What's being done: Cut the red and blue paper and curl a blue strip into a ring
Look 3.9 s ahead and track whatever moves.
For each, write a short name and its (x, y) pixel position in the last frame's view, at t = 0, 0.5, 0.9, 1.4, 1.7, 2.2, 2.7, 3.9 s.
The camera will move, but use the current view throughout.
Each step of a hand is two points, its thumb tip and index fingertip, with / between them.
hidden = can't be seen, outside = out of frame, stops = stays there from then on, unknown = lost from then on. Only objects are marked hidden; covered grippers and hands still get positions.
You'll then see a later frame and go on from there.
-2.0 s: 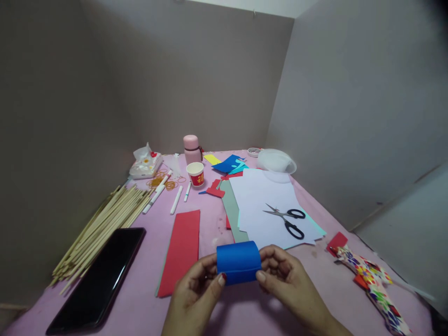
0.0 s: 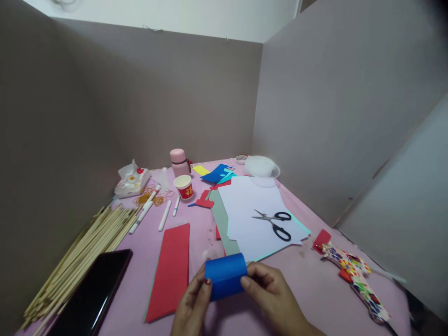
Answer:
blue paper ring: (226, 276) (226, 294) (226, 290) (218, 257) (215, 265) (229, 241) (205, 235) (200, 262)
red paper strip: (171, 269) (171, 269) (171, 269) (171, 269) (171, 269) (174, 267) (167, 272) (157, 271)
right hand: (241, 277)/(244, 290) (243, 270)/(244, 287) (240, 270)/(241, 280) (230, 259)/(233, 263) (230, 259)/(233, 264) (241, 239)/(242, 246) (219, 231)/(221, 236) (214, 252)/(214, 261)

